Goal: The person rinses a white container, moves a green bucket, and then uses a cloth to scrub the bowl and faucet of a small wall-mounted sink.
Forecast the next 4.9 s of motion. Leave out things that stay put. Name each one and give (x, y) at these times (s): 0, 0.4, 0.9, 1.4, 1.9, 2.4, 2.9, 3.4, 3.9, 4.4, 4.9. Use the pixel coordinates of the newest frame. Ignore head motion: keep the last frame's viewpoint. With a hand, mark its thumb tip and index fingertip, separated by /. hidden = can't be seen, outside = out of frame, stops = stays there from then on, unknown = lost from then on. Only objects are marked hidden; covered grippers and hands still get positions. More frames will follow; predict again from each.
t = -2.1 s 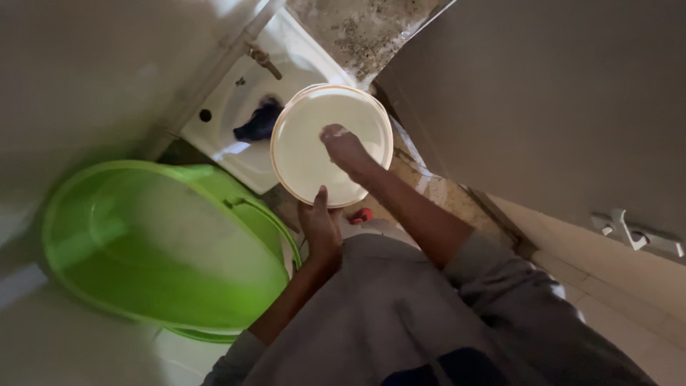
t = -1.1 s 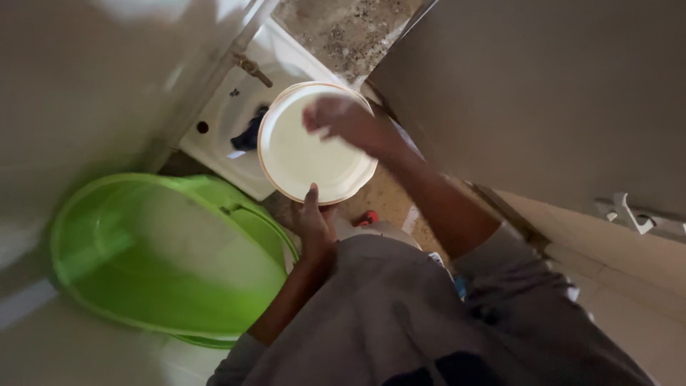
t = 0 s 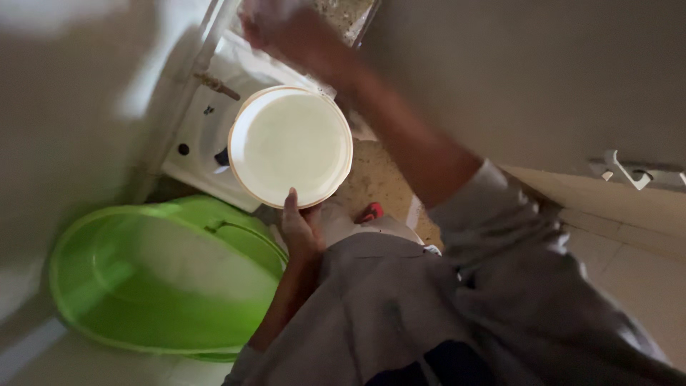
small white plastic bucket: (290, 147) (274, 144) (267, 150) (243, 159) (237, 158) (234, 163) (228, 169) (219, 161) (178, 159) (281, 129) (322, 161)
left hand: (289, 194)/(293, 183) (288, 194)/(288, 183) (304, 202)/(282, 189) (257, 201)/(264, 187) (282, 210)/(252, 203) (269, 216)/(255, 202) (264, 229)/(251, 208) (255, 218)/(251, 209) (232, 217)/(220, 213) (295, 197)/(297, 191) (328, 215)/(316, 209)

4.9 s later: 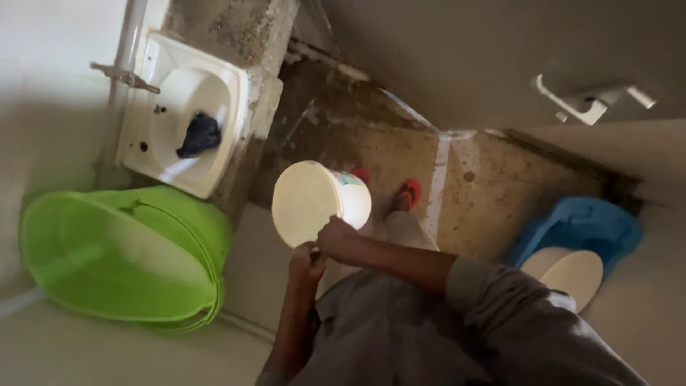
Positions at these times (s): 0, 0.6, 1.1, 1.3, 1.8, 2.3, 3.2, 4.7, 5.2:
small white plastic bucket: (319, 203) (326, 193) (330, 190) (326, 186) (319, 188) (317, 189) (314, 187) (260, 184) (258, 187)
left hand: (323, 251)/(314, 245) (311, 224)/(315, 221) (315, 222)/(305, 203) (313, 218)/(301, 202) (309, 223)/(294, 208) (310, 218)/(293, 201) (306, 217)/(295, 203) (259, 219)/(246, 206) (256, 223)/(239, 207)
right hand: (329, 249)/(331, 248) (341, 230)/(341, 231) (334, 184)/(330, 186) (322, 151)/(313, 151) (321, 183)/(323, 189) (303, 125)/(291, 130) (286, 134)/(284, 129) (288, 208)/(288, 196) (287, 211)/(290, 202)

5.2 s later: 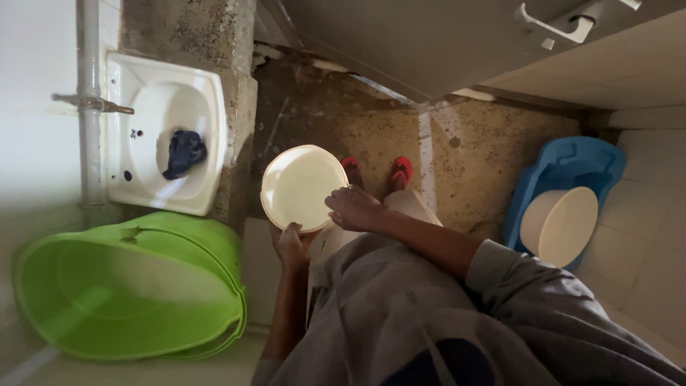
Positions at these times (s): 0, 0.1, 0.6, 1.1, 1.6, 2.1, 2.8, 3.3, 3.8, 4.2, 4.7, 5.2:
small white plastic bucket: (304, 189) (311, 188) (383, 193) (403, 200) (394, 190) (427, 204) (403, 205) (440, 279) (486, 310) (486, 299) (459, 278) (496, 274)
left hand: (299, 225)/(281, 206) (305, 223)/(289, 206) (366, 221)/(358, 199) (385, 221)/(380, 207) (375, 218)/(366, 203) (402, 225)/(406, 206) (377, 224)/(380, 202) (421, 267)/(437, 249) (448, 291)/(445, 287) (433, 264)/(424, 267) (429, 259)/(426, 259) (454, 269)/(448, 268)
right hand: (331, 217)/(334, 208) (338, 218)/(341, 210) (389, 218)/(393, 209) (408, 130)/(389, 129) (423, 140)/(419, 137) (460, 221)/(462, 224) (430, 227)/(427, 225) (457, 294)/(451, 297) (475, 328)/(470, 327) (478, 309)/(475, 310) (461, 291)/(458, 292) (478, 288)/(476, 287)

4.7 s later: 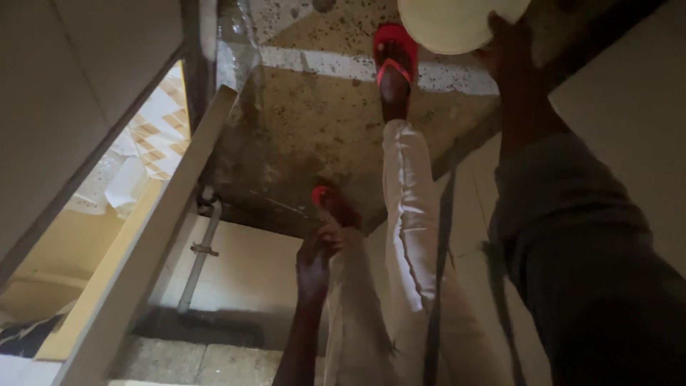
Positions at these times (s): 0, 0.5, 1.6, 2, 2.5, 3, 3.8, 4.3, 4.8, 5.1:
small white plastic bucket: (461, 13) outside stops
left hand: (324, 241)/(330, 233) (302, 304)/(315, 280) outside outside outside outside outside outside outside outside
right hand: (493, 21)/(500, 12) (451, 72)/(456, 58) outside outside outside outside outside outside outside outside

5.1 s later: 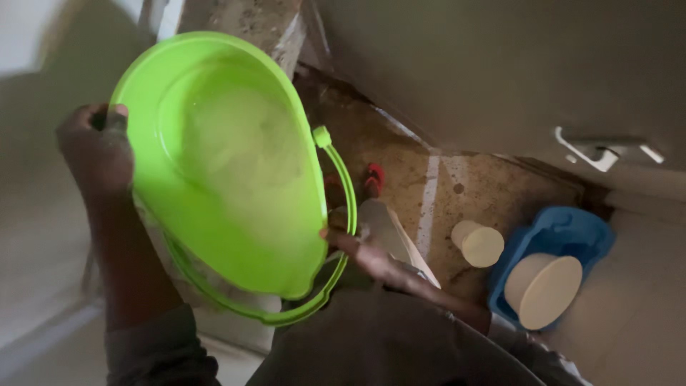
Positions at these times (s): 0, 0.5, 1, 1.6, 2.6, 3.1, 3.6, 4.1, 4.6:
green oval bucket with handle: (225, 166) (227, 164) (234, 132) (323, 144) (472, 248) (478, 238) (464, 243) (471, 182) (471, 182)
left hand: (119, 117)/(118, 118) (133, 79)/(135, 89) (127, 14)/(122, 14) outside/(258, 7) (433, 160)/(430, 162) (459, 157)/(456, 157) (440, 157)/(438, 154) (346, 243)/(339, 244) (331, 212)/(322, 209)
right hand: (320, 240)/(319, 239) (320, 222)/(317, 219) (314, 200)/(313, 191) (354, 215)/(348, 210) (426, 269)/(416, 266) (447, 258)/(446, 259) (434, 261)/(436, 263) (366, 271)/(360, 269) (338, 257)/(335, 257)

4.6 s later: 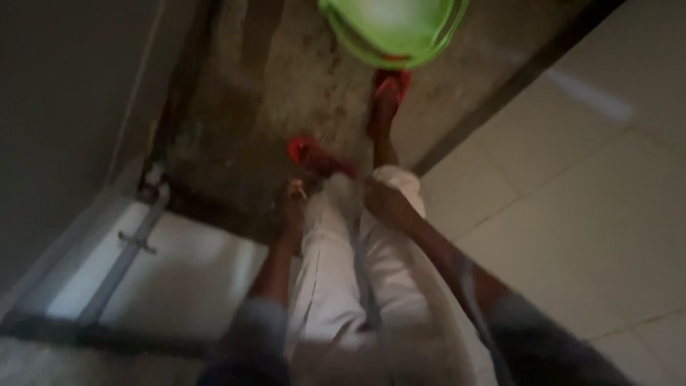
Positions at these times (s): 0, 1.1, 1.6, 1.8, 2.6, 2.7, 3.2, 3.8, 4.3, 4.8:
dark blue cloth: outside outside outside outside outside outside outside (92, 163) (252, 36) (291, 11)
left hand: (307, 188)/(304, 193) (335, 338)/(339, 342) outside/(160, 383) outside outside (13, 353)/(17, 318) (15, 316)/(39, 264) (244, 86)/(238, 68) (284, 30)/(286, 31) outside
right hand: (371, 206)/(373, 204) (353, 216)/(348, 200) (239, 189)/(254, 181) (169, 215)/(183, 210) (126, 249)/(117, 227) (83, 325)/(75, 292) (40, 316)/(51, 277) (286, 64)/(266, 54) (337, 23)/(334, 14) (354, 31)/(357, 22)

